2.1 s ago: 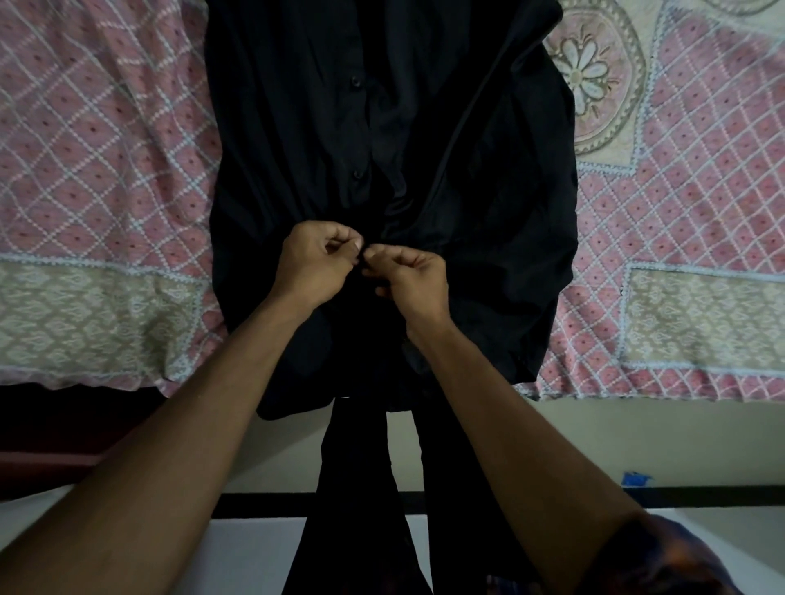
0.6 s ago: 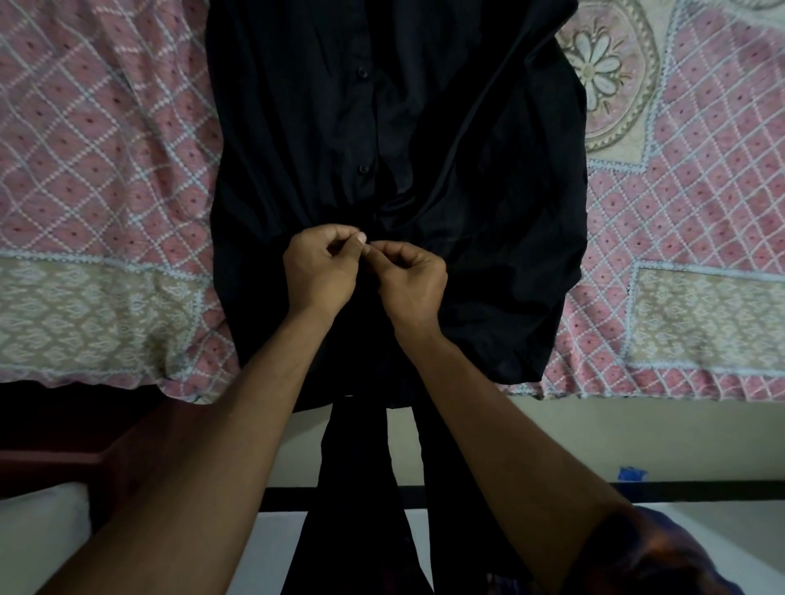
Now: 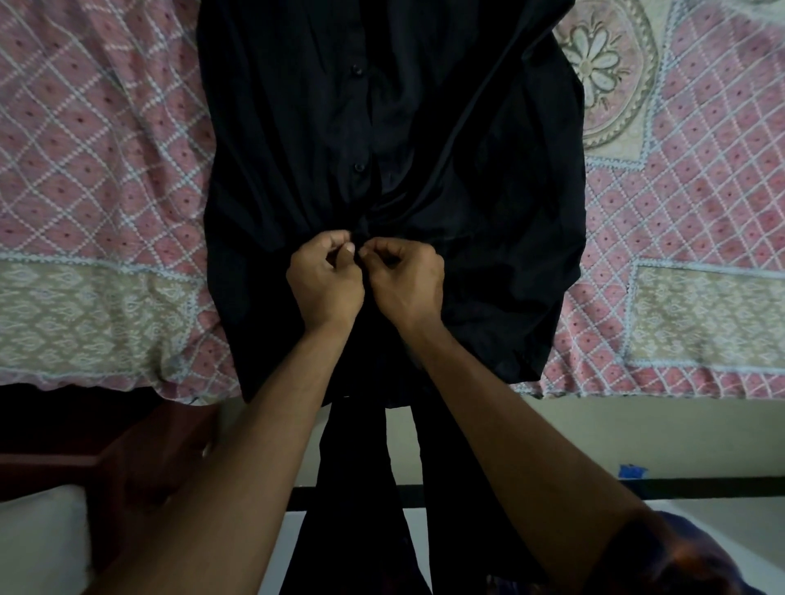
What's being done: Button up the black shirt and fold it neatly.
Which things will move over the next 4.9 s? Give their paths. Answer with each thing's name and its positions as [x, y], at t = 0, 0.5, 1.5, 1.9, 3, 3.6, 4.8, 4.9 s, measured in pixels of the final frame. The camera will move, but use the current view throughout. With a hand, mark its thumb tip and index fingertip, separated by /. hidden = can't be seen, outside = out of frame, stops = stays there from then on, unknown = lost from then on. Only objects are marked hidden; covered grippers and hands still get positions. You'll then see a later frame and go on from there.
left hand: [344, 251]/[357, 241] [362, 243]/[361, 230] [350, 240]/[353, 238] [350, 240]/[349, 236] [350, 241]/[357, 245] [349, 254]/[349, 263] [359, 173]/[359, 163] [358, 172]/[358, 168]
right hand: [368, 252]/[359, 265] [369, 250]/[364, 266] [370, 253]/[367, 256] [369, 258]/[369, 256] [371, 257]/[370, 257] [365, 264]/[364, 273] [378, 183]/[385, 195] [374, 182]/[386, 196]

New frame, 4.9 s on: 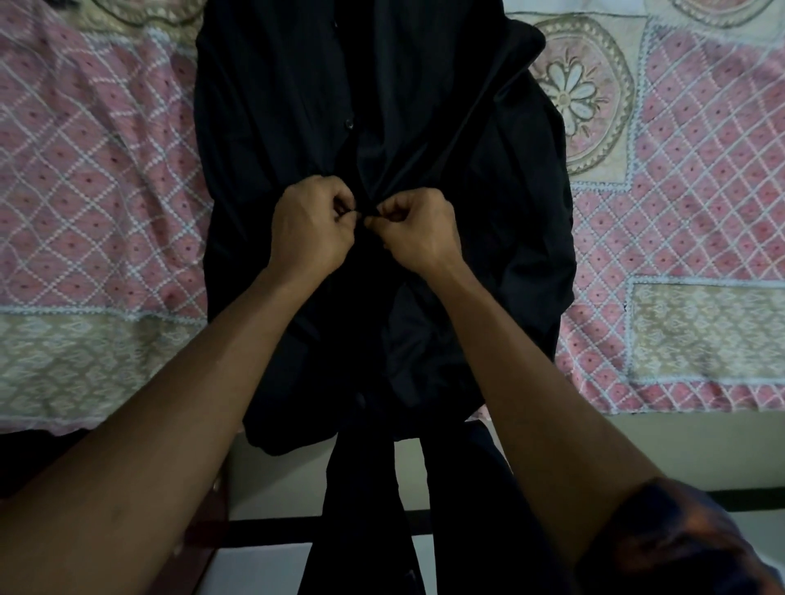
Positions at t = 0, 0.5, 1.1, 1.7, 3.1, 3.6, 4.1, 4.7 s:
left hand: [351, 211]/[352, 207] [351, 203]/[354, 196] [349, 202]/[353, 197] [352, 202]/[354, 195] [348, 195]/[343, 191] [346, 201]/[341, 191] [347, 200]/[350, 206] [347, 202]/[351, 208]
right hand: [367, 220]/[380, 232] [364, 205]/[367, 206] [359, 214]/[360, 214] [362, 213]/[362, 212] [357, 217]/[359, 216] [358, 213]/[357, 210] [362, 209]/[356, 214] [363, 216]/[354, 219]

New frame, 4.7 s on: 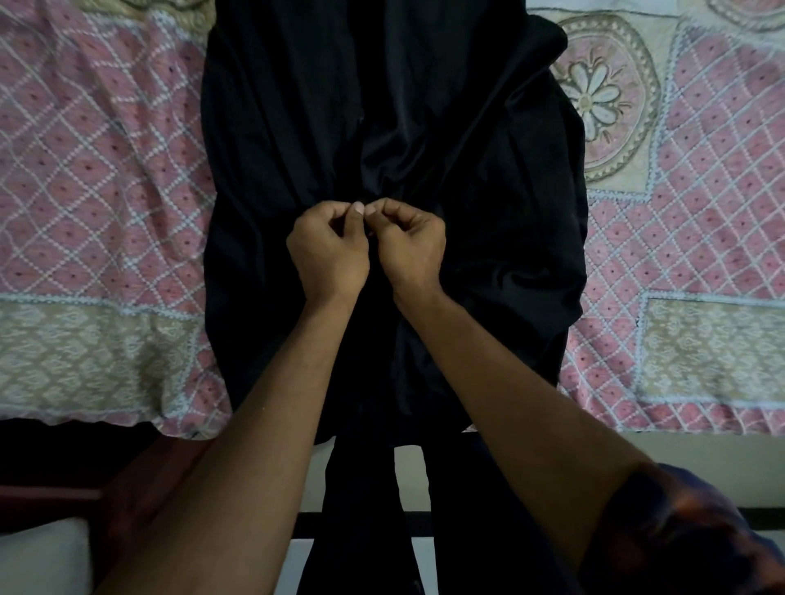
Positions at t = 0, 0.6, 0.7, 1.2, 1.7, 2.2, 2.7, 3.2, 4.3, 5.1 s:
left hand: [353, 201]/[357, 207] [348, 213]/[350, 215] [349, 215]/[350, 216] [354, 212]/[356, 213] [356, 214]/[357, 219] [356, 215]/[360, 219] [359, 213]/[365, 218] [370, 211]/[368, 215] [354, 212]/[363, 217] [358, 211]/[365, 219]
right hand: [369, 215]/[359, 219] [368, 219]/[363, 221] [369, 221]/[365, 222] [375, 224]/[375, 218] [377, 223]/[376, 218] [379, 225]/[374, 232] [380, 224]/[372, 230] [380, 221]/[373, 229] [369, 226]/[360, 230] [368, 227]/[377, 235]

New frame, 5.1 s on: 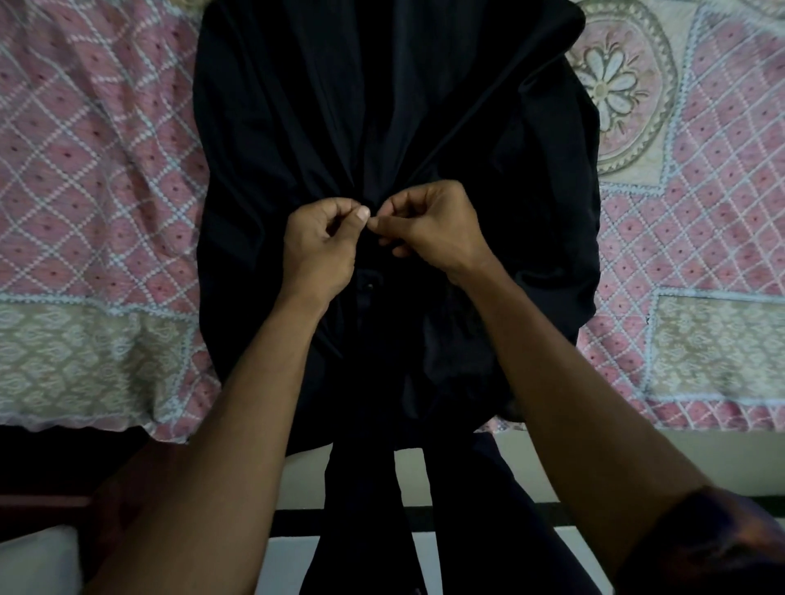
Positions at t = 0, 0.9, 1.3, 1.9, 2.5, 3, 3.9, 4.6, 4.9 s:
black button-up shirt: [397, 209] [397, 209] [399, 184] stops
left hand: [362, 204]/[368, 212] [364, 223]/[360, 226] [346, 126]/[356, 109] [365, 110]/[364, 92] [368, 119]/[371, 113] [379, 115]/[372, 121] [375, 107]/[382, 117] stops
right hand: [372, 221]/[382, 229] [391, 221]/[391, 219] [361, 136]/[378, 124] [390, 110]/[392, 119] [388, 116]/[390, 115] [397, 125]/[390, 116] [390, 114]/[389, 120] [406, 107]/[392, 130] [391, 114]/[388, 115]

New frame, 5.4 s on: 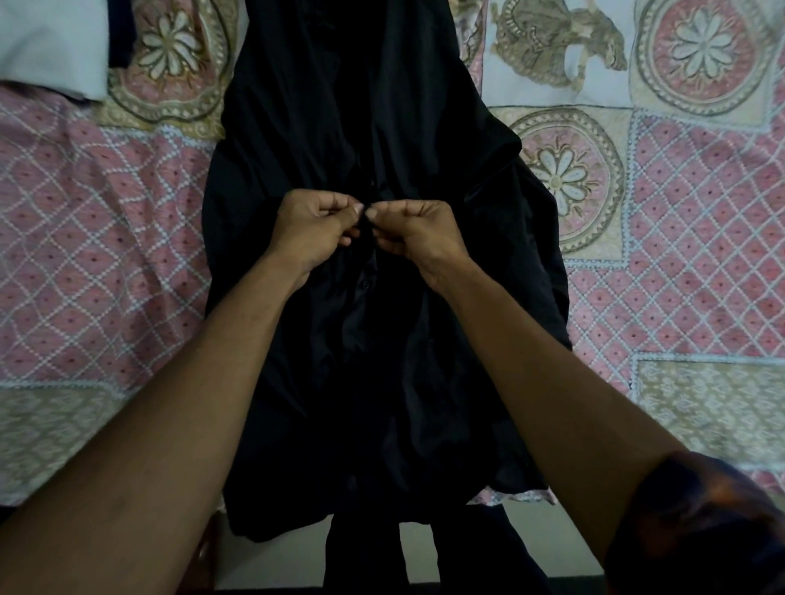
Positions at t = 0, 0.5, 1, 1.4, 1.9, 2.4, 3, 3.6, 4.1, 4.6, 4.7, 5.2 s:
left hand: [358, 207]/[365, 210] [358, 198]/[360, 201] [350, 202]/[353, 204] [362, 197]/[356, 206] [348, 200]/[349, 207] [352, 206]/[349, 208] [347, 208]/[344, 203] [354, 206]/[360, 209] [355, 211]/[351, 211] [354, 215]/[352, 215] stops
right hand: [369, 216]/[370, 217] [363, 213]/[364, 219] [367, 216]/[365, 220] [366, 212]/[364, 216] [360, 214]/[363, 217] [359, 217]/[362, 221] [358, 221]/[359, 231] [361, 224]/[366, 228] stops

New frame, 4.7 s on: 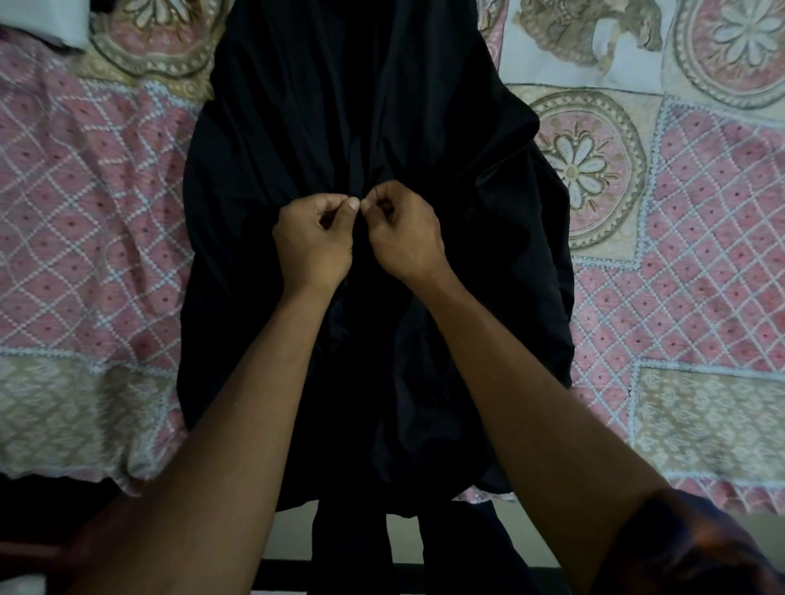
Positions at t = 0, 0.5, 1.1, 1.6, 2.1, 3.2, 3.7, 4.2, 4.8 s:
left hand: [353, 195]/[351, 196] [347, 197]/[345, 195] [351, 195]/[356, 195] [347, 198]/[350, 201] [350, 195]/[354, 198] [348, 198]/[352, 199] [353, 200]/[355, 195] [348, 199]/[354, 206] [314, 170]/[314, 157]
right hand: [367, 201]/[366, 209] [363, 199]/[364, 208] [372, 206]/[370, 216] [366, 212]/[368, 210] [369, 208]/[372, 205] [358, 203]/[365, 211] [362, 205]/[363, 219] [360, 208]/[363, 219] [344, 130]/[355, 111]

